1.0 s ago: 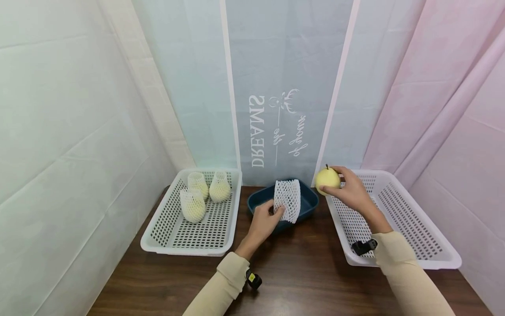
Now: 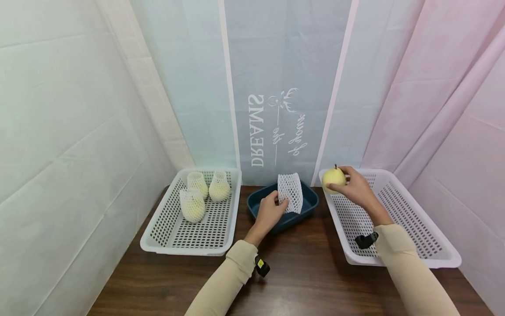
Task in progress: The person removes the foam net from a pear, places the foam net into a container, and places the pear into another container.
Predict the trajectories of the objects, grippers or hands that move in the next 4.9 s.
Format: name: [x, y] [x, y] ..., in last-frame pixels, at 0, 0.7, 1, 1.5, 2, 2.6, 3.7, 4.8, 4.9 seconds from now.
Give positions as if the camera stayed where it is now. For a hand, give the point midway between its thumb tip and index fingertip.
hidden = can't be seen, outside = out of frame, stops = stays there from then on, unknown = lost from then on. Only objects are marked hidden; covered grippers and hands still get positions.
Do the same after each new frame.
bare yellow pear: [334, 181] [338, 181] [340, 181] [339, 184] [337, 185] [337, 186] [336, 189] stops
left hand: [292, 200] [294, 200] [294, 200] [293, 202] [295, 201] [296, 199] [294, 211] stops
right hand: [338, 176] [344, 176] [345, 177] [345, 180] [343, 182] [344, 183] [343, 186] stops

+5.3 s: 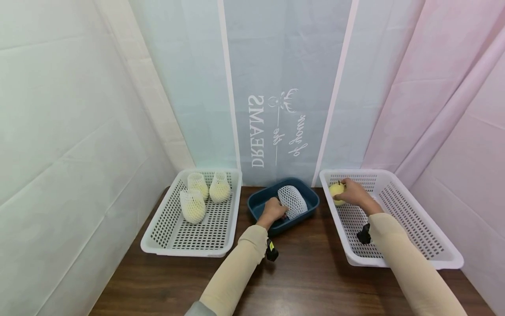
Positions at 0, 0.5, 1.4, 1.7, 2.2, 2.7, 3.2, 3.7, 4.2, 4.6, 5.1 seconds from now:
left hand: [291, 214] [287, 210] [287, 205] [287, 200] [286, 196] [285, 195] [281, 193] [277, 192] [271, 191] [267, 188] [261, 185]
right hand: [344, 191] [345, 188] [344, 182] [344, 182] [339, 183] [331, 184] [323, 185] [315, 187] [308, 189] [300, 191] [288, 196]

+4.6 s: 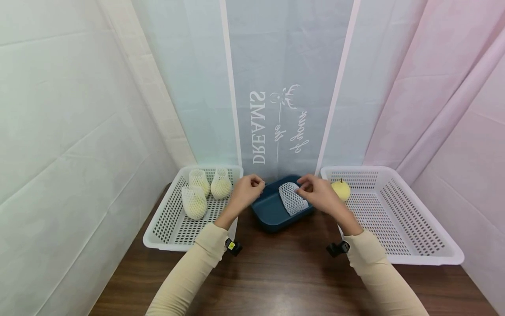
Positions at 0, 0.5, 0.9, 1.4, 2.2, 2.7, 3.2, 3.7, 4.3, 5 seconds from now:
left hand: [268, 185] [262, 182] [256, 181] [248, 179] [233, 177] [223, 178] [214, 178] [205, 180] [202, 186] [204, 199]
right hand: [301, 188] [289, 193] [278, 196] [268, 200] [256, 202] [247, 203] [245, 202] [243, 203] stops

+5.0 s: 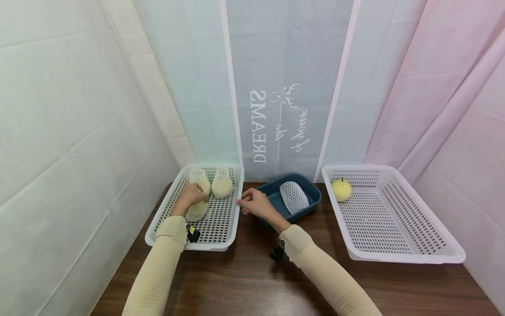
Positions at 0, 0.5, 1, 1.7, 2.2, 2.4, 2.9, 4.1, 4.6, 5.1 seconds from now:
pear wrapped in white foam net: [197, 207] [198, 206] [197, 207] [198, 207] [198, 207] [198, 206] [199, 205] [205, 200] [210, 197] [215, 196]
left hand: [205, 199] [204, 198] [202, 199] [202, 201] [202, 200] [202, 198] [204, 196] [214, 191] [218, 187] [222, 186]

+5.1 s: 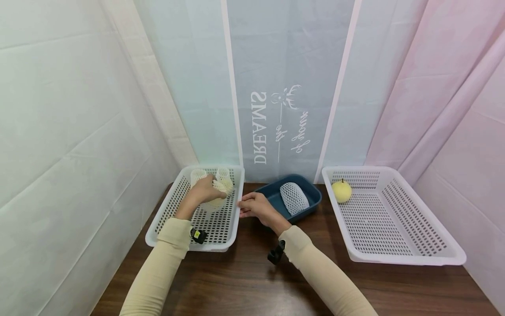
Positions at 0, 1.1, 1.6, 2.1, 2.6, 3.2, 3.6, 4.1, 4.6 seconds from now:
pear wrapped in white foam net: [215, 197] [226, 194] [233, 194] [237, 194] [240, 193] [246, 190] [249, 190] [252, 189] [255, 190]
left hand: [223, 187] [235, 188] [241, 187] [246, 189] [248, 187] [251, 185] [254, 186] [254, 185] [261, 189]
right hand: [241, 203] [245, 199] [245, 195] [244, 195] [247, 194] [253, 192] [257, 191] [263, 189] [267, 190]

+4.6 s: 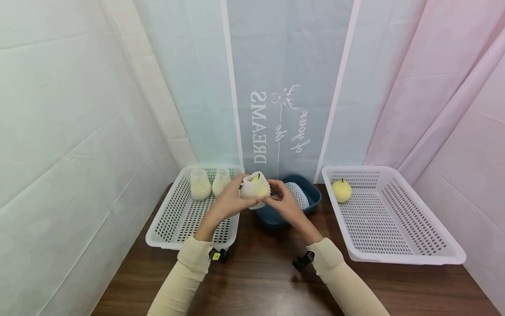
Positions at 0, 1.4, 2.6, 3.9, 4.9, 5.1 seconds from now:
pear wrapped in white foam net: [255, 190] [266, 194] [275, 209] [278, 226] [278, 237] [279, 239]
left hand: [261, 188] [272, 194] [281, 209] [284, 226] [285, 238] [286, 240]
right hand: [267, 189] [279, 197] [288, 210] [289, 229] [289, 239] [289, 241]

